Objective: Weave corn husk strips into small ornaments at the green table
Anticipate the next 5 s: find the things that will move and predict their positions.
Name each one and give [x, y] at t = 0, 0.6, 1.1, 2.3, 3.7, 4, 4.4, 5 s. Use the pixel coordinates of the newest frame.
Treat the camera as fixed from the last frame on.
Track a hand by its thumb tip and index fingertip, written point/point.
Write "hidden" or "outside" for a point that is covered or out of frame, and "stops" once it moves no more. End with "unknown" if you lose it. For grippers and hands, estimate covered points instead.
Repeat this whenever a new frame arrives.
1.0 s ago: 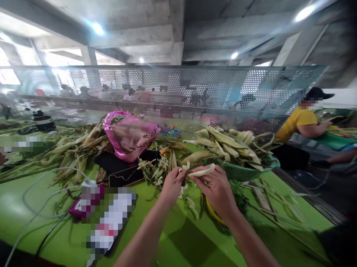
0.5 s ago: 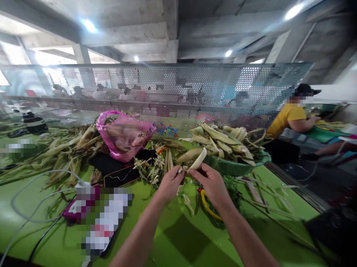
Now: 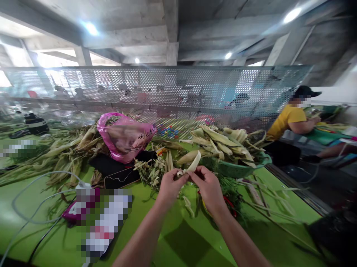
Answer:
left hand: [189, 174]/[187, 175] [180, 171]/[176, 172] [181, 175]/[180, 174] [184, 171]/[184, 171] [180, 178]/[176, 174] [181, 179]/[178, 174] [181, 180]/[181, 173] [184, 182]/[182, 172]
right hand: [190, 171]/[190, 172] [188, 172]/[185, 170] [189, 175]/[186, 173] [188, 171]/[186, 178] [184, 177]/[188, 186] [186, 176]/[190, 185] [185, 175]/[188, 184] [188, 176]/[188, 172]

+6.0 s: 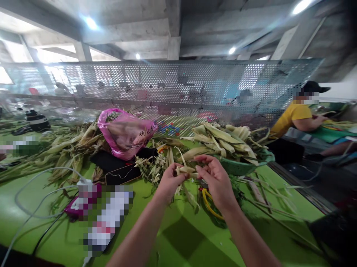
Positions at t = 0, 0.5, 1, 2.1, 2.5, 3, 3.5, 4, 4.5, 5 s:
woven corn husk strip ornament: [187, 171] [186, 171] [188, 170] [190, 166] [191, 165] [184, 168] [190, 174] [191, 173] [203, 185] [188, 168]
left hand: [191, 174]/[184, 170] [186, 173]/[187, 172] [185, 171]/[188, 172] [182, 173]/[190, 171] [184, 175]/[192, 168] [179, 172]/[183, 169] [183, 176]/[188, 177] [186, 174]/[190, 178] [202, 190]/[203, 195] [189, 169]/[191, 170]
right hand: [197, 167]/[196, 161] [194, 169]/[191, 169] [196, 168]/[192, 169] [189, 169]/[188, 171] [192, 168]/[188, 167] [190, 169]/[188, 173] [195, 167]/[194, 170] [206, 163]/[209, 171] [197, 168]/[199, 170] [193, 170]/[193, 172]

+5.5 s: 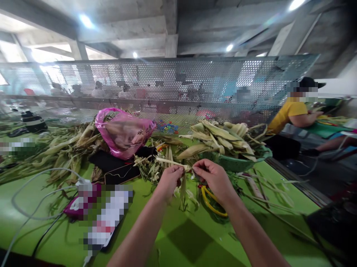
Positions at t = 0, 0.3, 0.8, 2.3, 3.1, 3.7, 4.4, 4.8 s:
woven corn husk strip ornament: [186, 168] [187, 169] [193, 173] [184, 167] [191, 174] [181, 166] stops
left hand: [187, 167]/[184, 174] [188, 168]/[187, 174] [193, 173]/[192, 178] [185, 164]/[182, 172] [193, 172]/[188, 179] [181, 164]/[181, 168] [180, 164]/[178, 168] [182, 163]/[182, 167]
right hand: [193, 168]/[194, 169] [190, 167]/[189, 173] [194, 164]/[195, 166] [188, 169]/[189, 169] [193, 165]/[194, 169] [189, 169]/[190, 171] [185, 169]/[183, 168] [189, 166]/[189, 168]

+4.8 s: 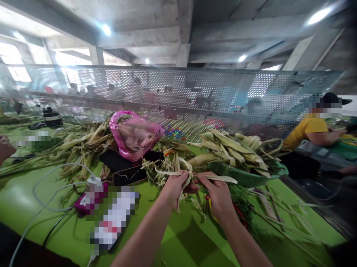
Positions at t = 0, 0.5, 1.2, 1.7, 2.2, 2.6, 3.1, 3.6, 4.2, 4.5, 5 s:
woven corn husk strip ornament: [191, 175] [187, 171] [188, 172] [191, 173] [190, 174] [187, 172] [193, 174] [197, 177] [190, 174] [194, 176] [199, 180]
left hand: [192, 171]/[191, 176] [188, 169]/[189, 173] [190, 171]/[188, 171] [193, 174]/[189, 171] [193, 174]/[188, 171] [188, 171]/[184, 170] [193, 172]/[191, 174] [200, 178]/[195, 182] [192, 173]/[189, 178] [196, 176]/[192, 180] [204, 184]/[199, 189]
right hand: [199, 175]/[199, 178] [198, 173]/[198, 185] [189, 184]/[195, 191] [195, 183]/[201, 189] [193, 185]/[197, 191] [192, 184]/[196, 192] [198, 175]/[194, 172] [200, 174]/[200, 177] [193, 179]/[194, 179] [198, 176]/[197, 175] [198, 177]/[199, 179]

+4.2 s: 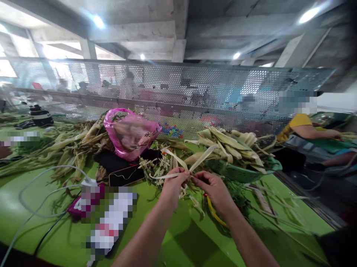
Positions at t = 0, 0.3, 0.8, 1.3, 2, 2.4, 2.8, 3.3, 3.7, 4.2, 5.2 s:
woven corn husk strip ornament: [189, 173] [193, 175] [198, 179] [197, 177] [191, 174] [191, 173] [197, 178] [195, 181] [202, 190] [194, 181] [184, 174]
left hand: [191, 172]/[188, 177] [195, 175]/[191, 180] [204, 183]/[199, 188] [197, 175]/[196, 183] [194, 174]/[191, 177] [193, 173]/[191, 176] [199, 179]/[195, 185] [201, 187]/[201, 190] [201, 199]/[202, 202] [196, 179]/[196, 186] [188, 173]/[186, 176]
right hand: [192, 178]/[193, 178] [197, 175]/[196, 174] [197, 176]/[198, 178] [201, 172]/[200, 174] [196, 178]/[196, 181] [197, 176]/[194, 175] [201, 174]/[199, 174] [195, 178]/[197, 180] [205, 173]/[207, 171] [211, 170]/[210, 168] outside

